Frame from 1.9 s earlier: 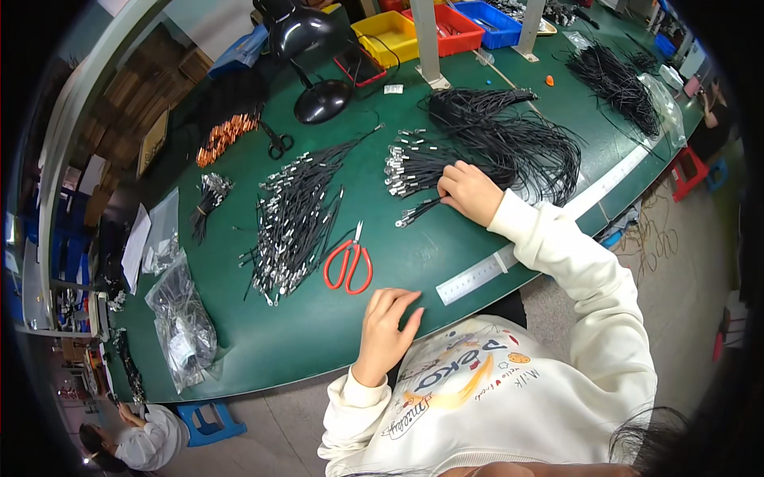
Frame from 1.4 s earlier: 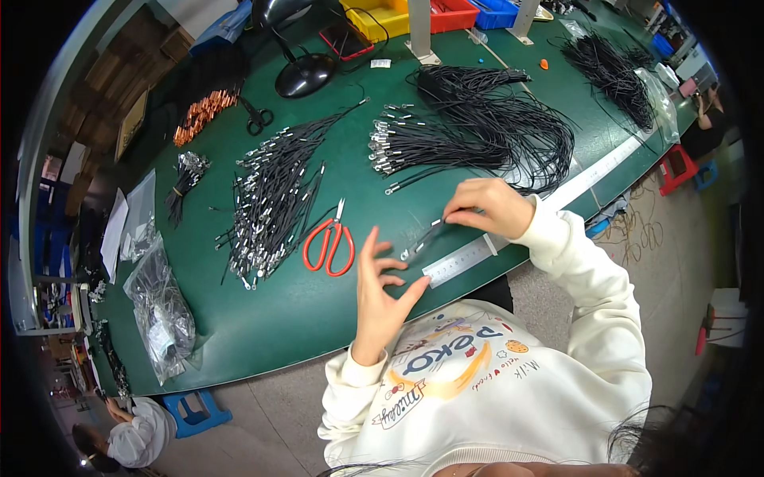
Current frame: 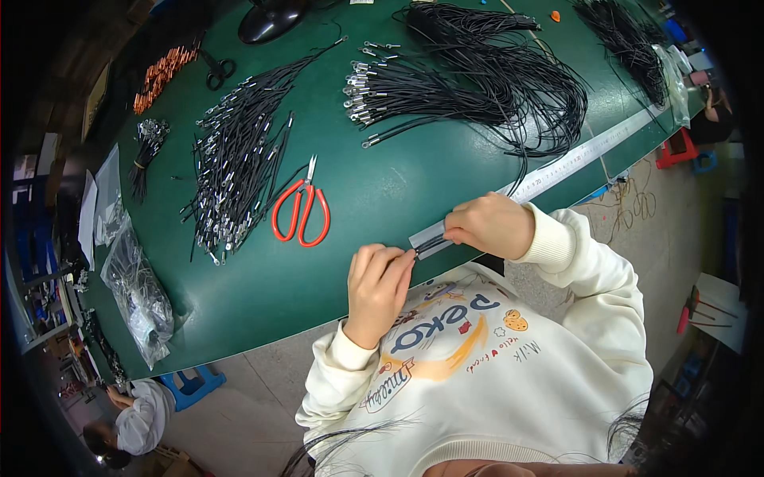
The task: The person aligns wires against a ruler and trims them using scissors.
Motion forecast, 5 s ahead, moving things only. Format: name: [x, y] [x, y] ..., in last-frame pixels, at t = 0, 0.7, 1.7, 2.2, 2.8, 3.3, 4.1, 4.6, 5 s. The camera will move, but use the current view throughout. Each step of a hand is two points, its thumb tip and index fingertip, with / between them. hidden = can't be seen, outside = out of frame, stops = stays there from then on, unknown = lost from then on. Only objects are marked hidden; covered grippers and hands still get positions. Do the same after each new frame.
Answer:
small bunch of black wires with ring terminals: [432, 244] [430, 246] [377, 268] [382, 269] stops
left hand: [409, 265]/[411, 254] [413, 265]/[411, 258] [381, 279]/[371, 257] [360, 290]/[360, 279] [364, 287]/[363, 280] stops
right hand: [449, 238]/[456, 234] [447, 242]/[461, 232] [388, 268]/[402, 259] [402, 263]/[415, 257] stops

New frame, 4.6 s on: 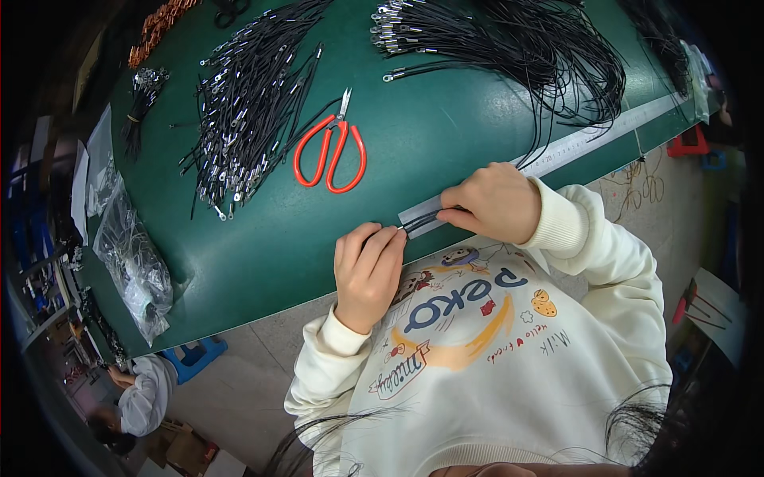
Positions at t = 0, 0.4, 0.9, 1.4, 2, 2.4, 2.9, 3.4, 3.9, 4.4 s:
small bunch of black wires with ring terminals: [421, 221] [424, 221] [424, 222] [425, 221] [437, 216] [450, 211] stops
right hand: [444, 217]/[459, 211] [446, 218]/[461, 209] [448, 217]/[460, 211] [450, 219]/[466, 212] [476, 208]/[491, 209] [502, 196]/[514, 204] [498, 195]/[512, 200] stops

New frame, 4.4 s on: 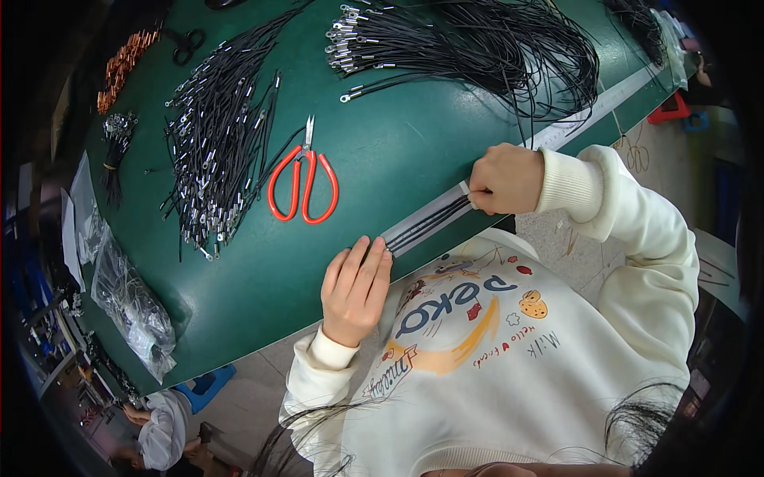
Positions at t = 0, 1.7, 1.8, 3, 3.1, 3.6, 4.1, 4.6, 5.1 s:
red-handled scissors: [304, 174] [456, 239] [458, 239] [466, 233] [466, 232] [455, 229] [436, 229] [343, 156] [282, 190]
small bunch of black wires with ring terminals: [427, 223] [392, 178] [394, 179] [391, 187] [391, 186] [376, 186] [365, 193] [370, 153] hidden
left hand: [381, 261]/[382, 254] [449, 260]/[447, 231] [454, 255]/[450, 226] [467, 248]/[457, 207] [465, 244]/[458, 216] [455, 232]/[452, 215] [455, 237]/[451, 227] [345, 179]/[335, 149] [281, 200]/[266, 191]
right hand: [476, 196]/[493, 205] [484, 179]/[489, 198] [484, 179]/[487, 199] [482, 181]/[480, 200] [482, 181]/[479, 200] [467, 179]/[469, 199] [444, 178]/[452, 194] [487, 196]/[493, 198] [509, 126]/[511, 117]

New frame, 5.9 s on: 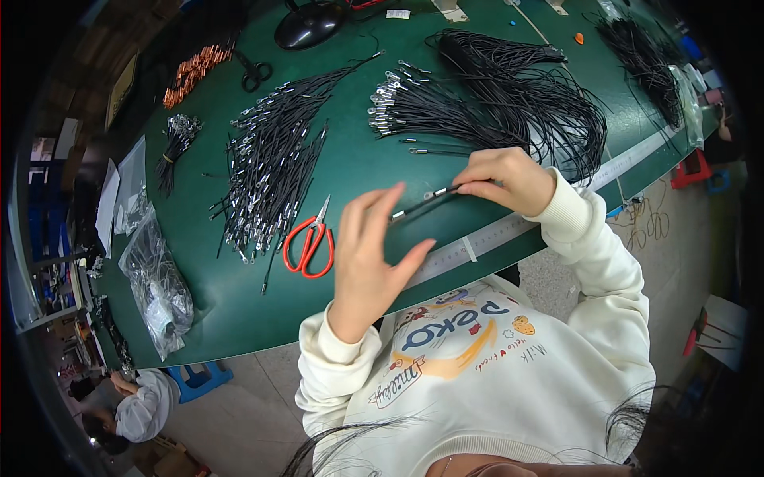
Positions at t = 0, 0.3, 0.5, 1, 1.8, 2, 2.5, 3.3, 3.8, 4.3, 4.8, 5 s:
small bunch of black wires with ring terminals: [430, 200] [453, 204] [437, 199] [429, 230] [425, 272] [425, 268] [425, 265] [434, 275] [430, 277] [419, 273] [413, 278] [414, 279]
left hand: [417, 234]/[395, 187] [445, 214]/[440, 205] [411, 216]/[403, 215] [381, 266]/[382, 263] [411, 285]/[411, 250] [407, 276]/[413, 267] [425, 273]/[429, 267] [422, 285]/[428, 280] [418, 288]/[423, 286] [396, 291]/[391, 281] [391, 294]/[391, 287] [392, 294]/[393, 288]
right hand: [465, 190]/[457, 183] [465, 204]/[460, 198] [474, 189]/[474, 183] [478, 206]/[472, 185] [444, 267]/[446, 268] [444, 267]/[446, 265] [436, 269]/[448, 264] [453, 275]/[456, 282] [448, 278]/[455, 279] [445, 271]/[453, 273] [434, 275]/[445, 273] [437, 275]/[448, 274]

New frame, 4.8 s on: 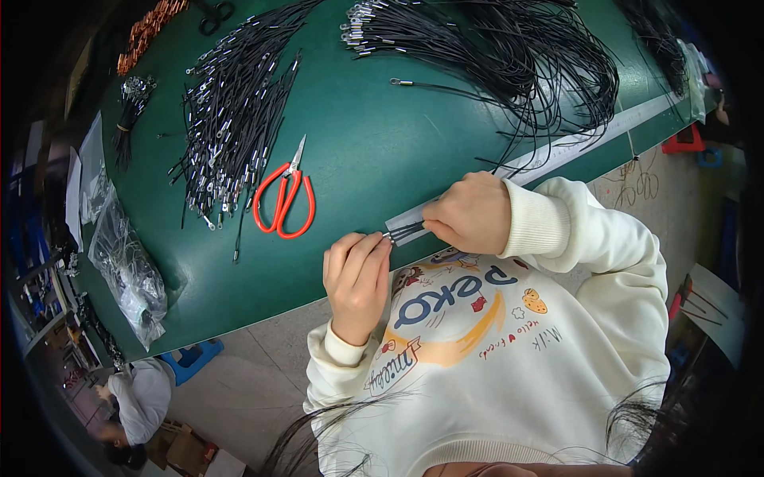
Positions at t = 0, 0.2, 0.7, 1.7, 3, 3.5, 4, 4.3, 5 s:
small bunch of black wires with ring terminals: [409, 230] [411, 231] [413, 228] [420, 228] [445, 219] stops
left hand: [384, 250]/[385, 242] [386, 249]/[387, 243] [389, 254]/[392, 240] [388, 265]/[398, 241] stops
right hand: [434, 225]/[446, 222] [438, 225]/[449, 224] [439, 222]/[448, 221] [442, 221]/[450, 222] [497, 206]/[506, 213] [498, 202]/[511, 207] [493, 199]/[509, 202] [493, 195]/[507, 199] [494, 195]/[514, 201]

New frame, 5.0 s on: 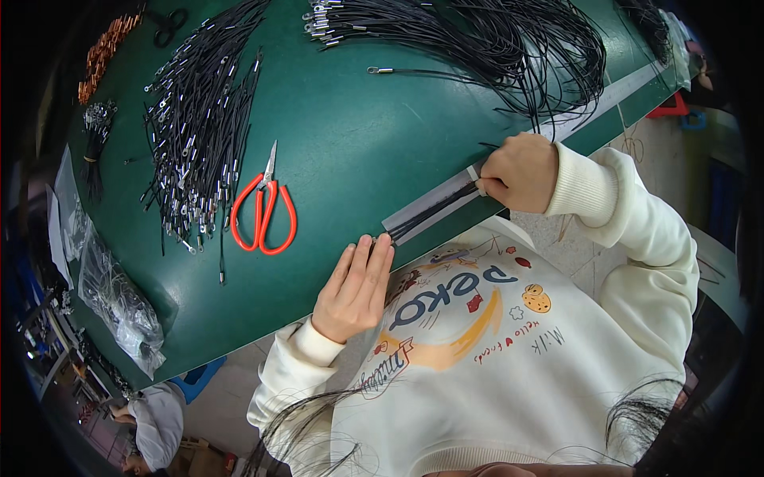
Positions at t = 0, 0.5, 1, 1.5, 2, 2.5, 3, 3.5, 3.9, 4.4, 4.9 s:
red-handled scissors: [264, 203] [264, 203] [264, 203] [263, 202] [422, 264] [461, 223] [459, 225] [454, 226] [440, 228] [379, 131] [299, 195]
small bunch of black wires with ring terminals: [432, 211] [432, 213] [428, 213] [421, 208] [383, 160] [393, 161] [389, 164] [383, 170] [375, 151] [398, 129] hidden
left hand: [382, 269]/[381, 247] [382, 268]/[381, 248] [377, 268]/[373, 247] [264, 227]/[250, 199] [425, 282]/[431, 242] [461, 238]/[462, 202] [461, 242]/[456, 205] [465, 228]/[462, 208] [459, 231]/[455, 212] [372, 139]/[363, 123] [298, 204]/[281, 193]
right hand: [485, 182]/[506, 186] [488, 182]/[504, 186] [490, 178]/[499, 183] [485, 181]/[495, 190] [480, 167]/[498, 190] [489, 170]/[502, 194] [485, 173]/[500, 193] [477, 173]/[493, 192] [473, 174]/[488, 193] [507, 178]/[523, 181] [461, 78]/[449, 51]

